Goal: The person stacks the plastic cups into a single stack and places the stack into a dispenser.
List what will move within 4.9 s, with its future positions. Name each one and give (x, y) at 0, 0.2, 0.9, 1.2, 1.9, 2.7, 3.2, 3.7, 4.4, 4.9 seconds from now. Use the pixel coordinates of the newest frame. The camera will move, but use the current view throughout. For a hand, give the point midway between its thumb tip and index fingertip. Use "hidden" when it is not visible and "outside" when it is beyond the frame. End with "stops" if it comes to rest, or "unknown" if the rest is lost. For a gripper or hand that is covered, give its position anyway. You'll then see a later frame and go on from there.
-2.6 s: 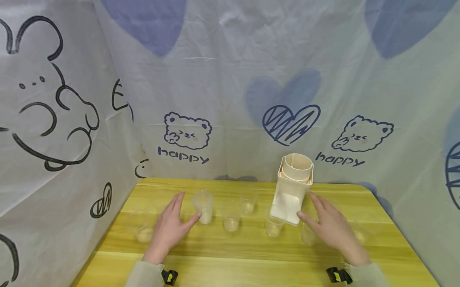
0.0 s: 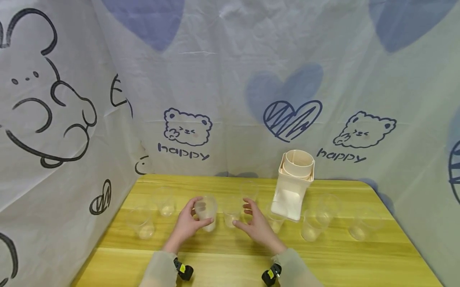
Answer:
stack of clear plastic cups: (207, 213) (207, 214) (207, 213) (207, 214) (207, 214) (220, 218) (223, 220) stops
clear plastic cup: (232, 214) (232, 214) (232, 214) (232, 213) (238, 210) (244, 194) (238, 192) (230, 194) (226, 203) (225, 211)
left hand: (208, 204) (208, 205) (208, 206) (208, 206) (208, 206) (219, 211) stops
right hand: (237, 205) (236, 205) (233, 202) (231, 202) (236, 198) (244, 185) (239, 182) (232, 185) (229, 194) (228, 199)

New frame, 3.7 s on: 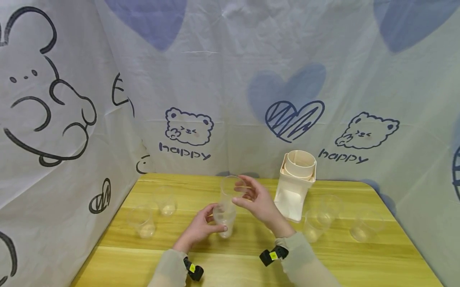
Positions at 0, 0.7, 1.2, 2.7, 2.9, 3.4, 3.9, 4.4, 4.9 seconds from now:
stack of clear plastic cups: (225, 220) (224, 220) (225, 221) (226, 220) (226, 219) (228, 221) (231, 224) stops
clear plastic cup: (231, 195) (227, 203) (226, 211) (226, 216) hidden hidden hidden hidden hidden
left hand: (224, 212) (224, 211) (224, 211) (224, 211) (225, 211) (227, 213) (230, 217) stops
right hand: (234, 185) (230, 194) (229, 200) (231, 203) (235, 203) (250, 201) (269, 198) (271, 200) (271, 202)

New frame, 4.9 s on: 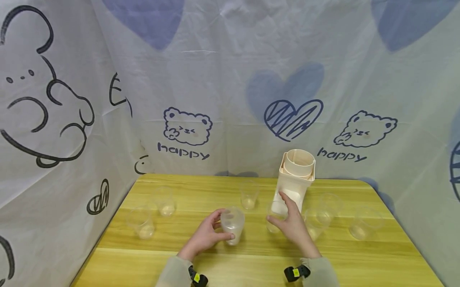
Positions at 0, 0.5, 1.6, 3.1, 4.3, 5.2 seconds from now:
clear plastic cup: (275, 219) (275, 219) (275, 219) (274, 219) (253, 198) (239, 203)
right hand: (270, 201) (269, 203) (273, 205) (271, 205) (259, 191) (243, 197)

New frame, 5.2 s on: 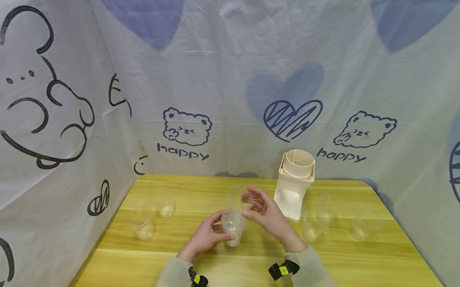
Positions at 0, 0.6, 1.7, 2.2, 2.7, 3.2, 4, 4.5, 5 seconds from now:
clear plastic cup: (239, 204) (235, 216) (233, 222) hidden hidden hidden hidden hidden hidden
right hand: (242, 197) (238, 206) (236, 213) (242, 209) (251, 201) (252, 195) (251, 186) stops

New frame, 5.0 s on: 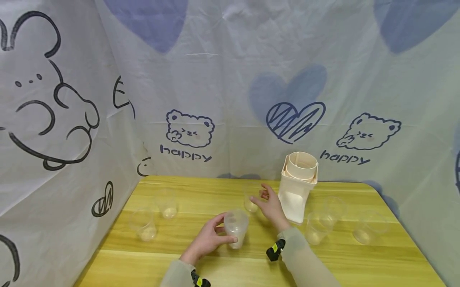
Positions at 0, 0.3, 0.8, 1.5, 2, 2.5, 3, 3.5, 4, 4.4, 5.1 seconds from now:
stack of clear plastic cups: (236, 228) (236, 228) (241, 230) (244, 230) stops
clear plastic cup: (253, 198) (254, 197) (256, 193) (256, 197) (251, 204) (248, 210) (247, 218) (246, 223) stops
left hand: (234, 221) (234, 221) (238, 223) (242, 221) stops
right hand: (253, 188) (254, 187) (258, 186) (259, 191) (253, 197) (252, 199) (250, 206) (249, 211) (251, 212) stops

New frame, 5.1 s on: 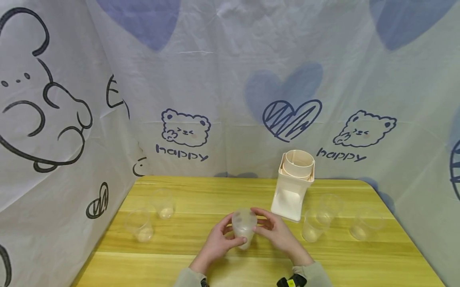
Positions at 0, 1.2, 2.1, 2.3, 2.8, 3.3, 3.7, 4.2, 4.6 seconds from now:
right hand: (249, 214) (283, 204) (305, 206) (306, 206) (306, 211) (307, 213) stops

